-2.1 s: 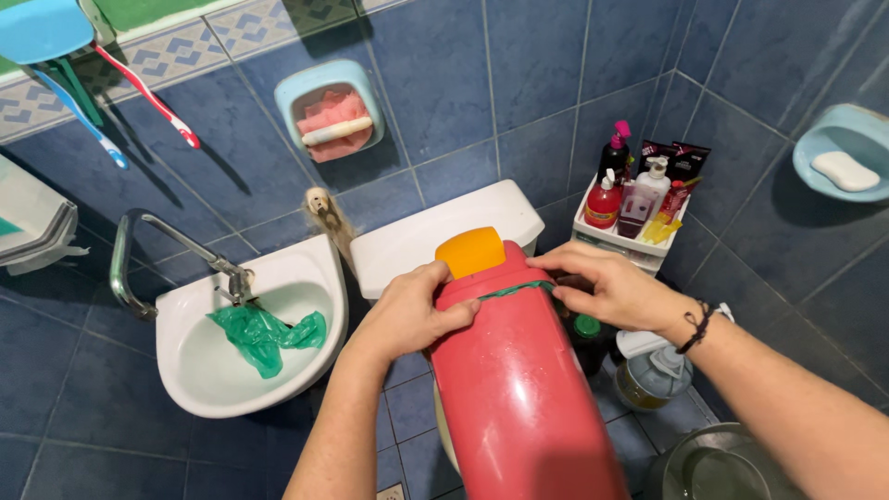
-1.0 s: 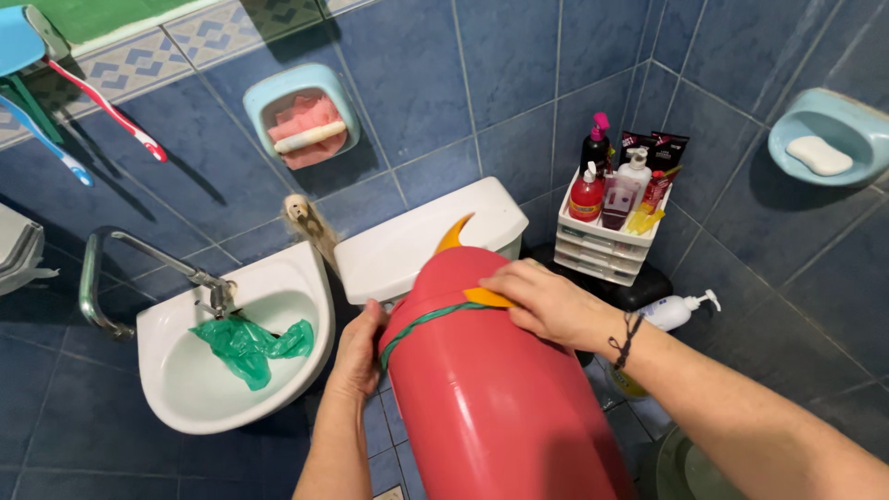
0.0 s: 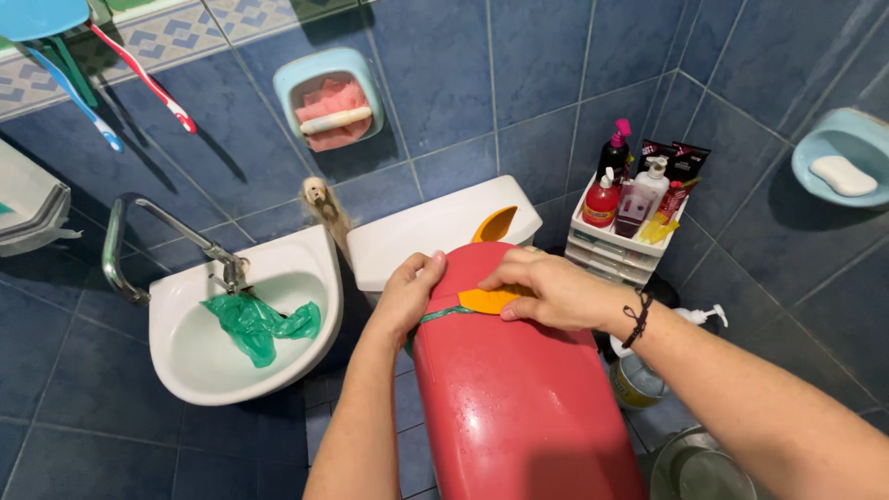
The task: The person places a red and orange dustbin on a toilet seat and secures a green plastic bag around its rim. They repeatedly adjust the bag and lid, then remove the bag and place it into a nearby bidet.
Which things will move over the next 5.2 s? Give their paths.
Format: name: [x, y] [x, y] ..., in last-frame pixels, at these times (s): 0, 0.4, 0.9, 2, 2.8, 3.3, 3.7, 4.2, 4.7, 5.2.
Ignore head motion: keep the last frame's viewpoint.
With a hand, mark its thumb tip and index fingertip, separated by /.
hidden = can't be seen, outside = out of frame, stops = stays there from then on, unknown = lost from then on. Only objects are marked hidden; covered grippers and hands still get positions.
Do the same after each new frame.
red dustbin body: [517, 414] [512, 408] [503, 409] [496, 412] [520, 404] [515, 401] [508, 404] [504, 410] [485, 393] [506, 399]
red and orange swing lid: [476, 264] [477, 261] [468, 263] [452, 262] [483, 263] [476, 262] [467, 266] [473, 254] [525, 281] [505, 318]
green plastic bin liner: [442, 314] [427, 321] [414, 329] [491, 295] [491, 306] [489, 304] [480, 307] [500, 323] [523, 371] [505, 330]
left hand: [442, 253]/[446, 274] [428, 270]/[428, 280] [414, 277]/[416, 286] [384, 300]/[398, 297] [417, 278]/[445, 286] [407, 282]/[437, 287] [396, 286]/[427, 288] [382, 250]/[399, 258] [439, 244]/[418, 230] [475, 365]/[451, 330]
right hand: [504, 319]/[483, 288] [559, 294]/[532, 267] [564, 278]/[547, 265] [542, 290]/[528, 271] [555, 294]/[534, 277] [574, 289]/[543, 266] [557, 292]/[541, 271] [557, 246]/[542, 277] [568, 288]/[560, 287] [540, 339]/[566, 325]

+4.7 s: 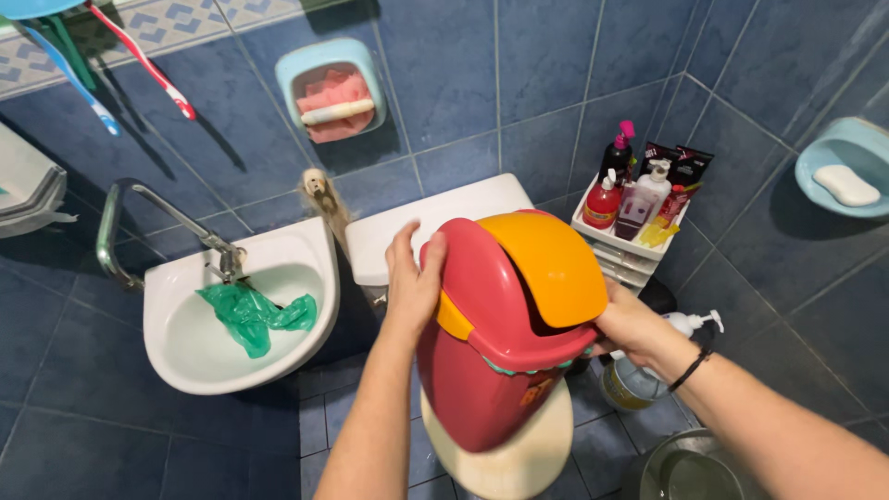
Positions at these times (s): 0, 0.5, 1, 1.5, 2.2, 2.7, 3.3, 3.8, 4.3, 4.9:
red dustbin body: [482, 393] [503, 399] [509, 406] stops
red and orange swing lid: [525, 281] [503, 318] [504, 355] [494, 364] [501, 357] [497, 366] stops
green plastic bin liner: [521, 371] [503, 330] [491, 302] [482, 316] [482, 316] [482, 316] hidden hidden hidden hidden
left hand: [439, 241]/[418, 227] [473, 364]/[449, 328] [495, 406]/[451, 366] [488, 394]/[442, 340] [468, 337]/[463, 319] [484, 386]/[468, 350] outside/[394, 484] outside/[461, 469] outside/[499, 440] [498, 470]/[489, 434]
right hand: [568, 288]/[560, 287] [539, 339]/[565, 326] [535, 384]/[559, 361] [529, 374]/[544, 315] [522, 315]/[510, 296] [533, 386]/[527, 366] [584, 494]/[573, 452] [605, 488]/[592, 440] [594, 453]/[571, 402] [534, 482]/[552, 414]

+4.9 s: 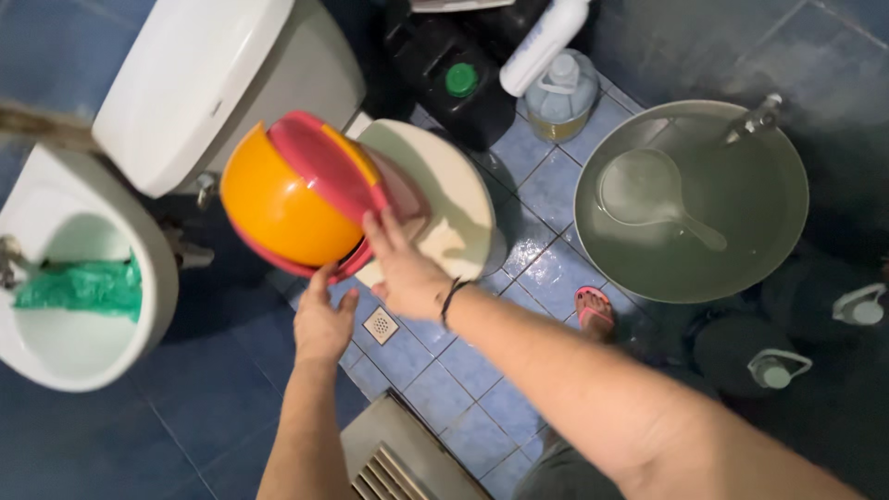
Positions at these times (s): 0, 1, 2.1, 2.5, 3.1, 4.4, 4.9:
red and orange swing lid: [303, 194] [304, 184] [280, 180] [280, 180] [280, 180] [279, 171] [257, 149]
left hand: [357, 292]/[333, 264] [355, 277]/[341, 246] [367, 357]/[347, 340] [355, 346]/[335, 326] [335, 286]/[311, 264] [294, 221]/[208, 188] [328, 250]/[286, 200]
right hand: [380, 291]/[372, 214] [424, 250]/[386, 194] [401, 224]/[389, 183] [399, 221]/[389, 177] [402, 233]/[384, 186] [340, 179]/[291, 96] [375, 238]/[333, 188]

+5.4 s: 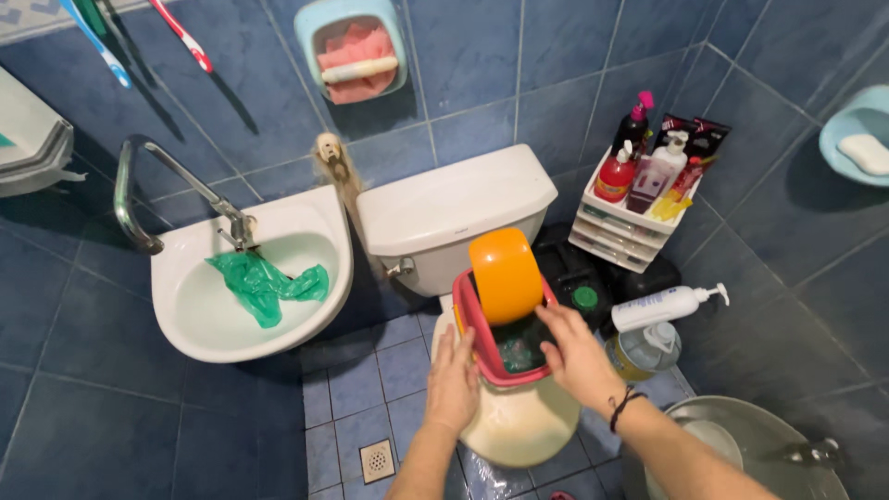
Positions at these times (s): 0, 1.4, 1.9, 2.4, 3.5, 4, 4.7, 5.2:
red and orange swing lid: [506, 299] [509, 316] [508, 322] [508, 324] [507, 324] [504, 325] [510, 322] [513, 308]
left hand: [474, 370]/[470, 330] [467, 344]/[452, 336] [462, 343]/[458, 343] [463, 344]/[462, 343] [460, 343]/[458, 344] [459, 344]/[450, 345] [464, 341]/[452, 341] [463, 326]/[451, 328]
right hand: [546, 347]/[541, 309] [562, 314]/[558, 314] [559, 315]/[556, 314] [557, 316]/[552, 316] [554, 316]/[549, 313] [555, 319]/[553, 316] [558, 315]/[562, 309] [570, 299]/[572, 293]

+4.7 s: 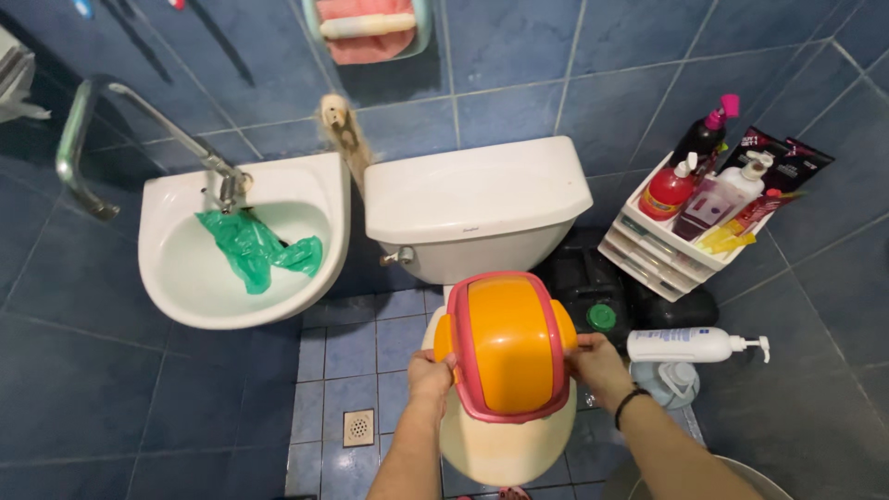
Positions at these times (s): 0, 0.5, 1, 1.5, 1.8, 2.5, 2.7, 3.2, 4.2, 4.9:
red and orange swing lid: [507, 344] [509, 340] [504, 302] [491, 325] [519, 301] [532, 261] [523, 276] [533, 217] [516, 155] [512, 165]
left hand: [453, 355]/[440, 352] [450, 347]/[439, 344] [406, 312]/[392, 264] [376, 322]/[360, 265] [406, 300]/[389, 250] [428, 248]/[429, 218] [426, 242]/[433, 216] [411, 192]/[406, 180] [469, 199]/[447, 179] [461, 234]/[437, 208]
right hand: [563, 348]/[570, 340] [578, 342]/[582, 333] [613, 313]/[614, 281] [603, 317]/[599, 266] [607, 296]/[593, 250] [643, 208]/[623, 182] [642, 189]/[620, 165] [639, 208]/[618, 209] [585, 153]/[574, 169] [575, 181]/[586, 187]

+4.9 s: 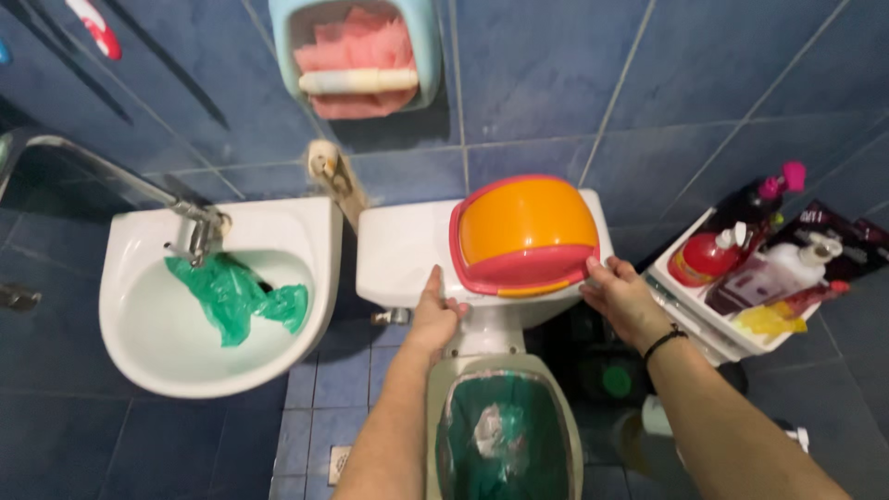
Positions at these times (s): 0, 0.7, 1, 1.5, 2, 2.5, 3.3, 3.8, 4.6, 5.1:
green plastic bin liner: [503, 436] [513, 439] [507, 421] [494, 412] [499, 432] [502, 447] [493, 453] [495, 445] [496, 438] [501, 455]
left hand: [460, 311]/[435, 274] [445, 487]/[456, 479] [442, 482]/[445, 476] [421, 482]/[425, 479] outside [447, 488]/[445, 486] outside/[430, 458] outside/[437, 445] [424, 443]/[412, 436] outside/[435, 452]
right hand: [595, 261]/[606, 261] [578, 495]/[559, 490] [566, 486]/[565, 478] [551, 480]/[563, 475] [552, 485]/[563, 478] [552, 499]/[570, 487] outside [570, 479]/[573, 473] [596, 429]/[593, 432] outside

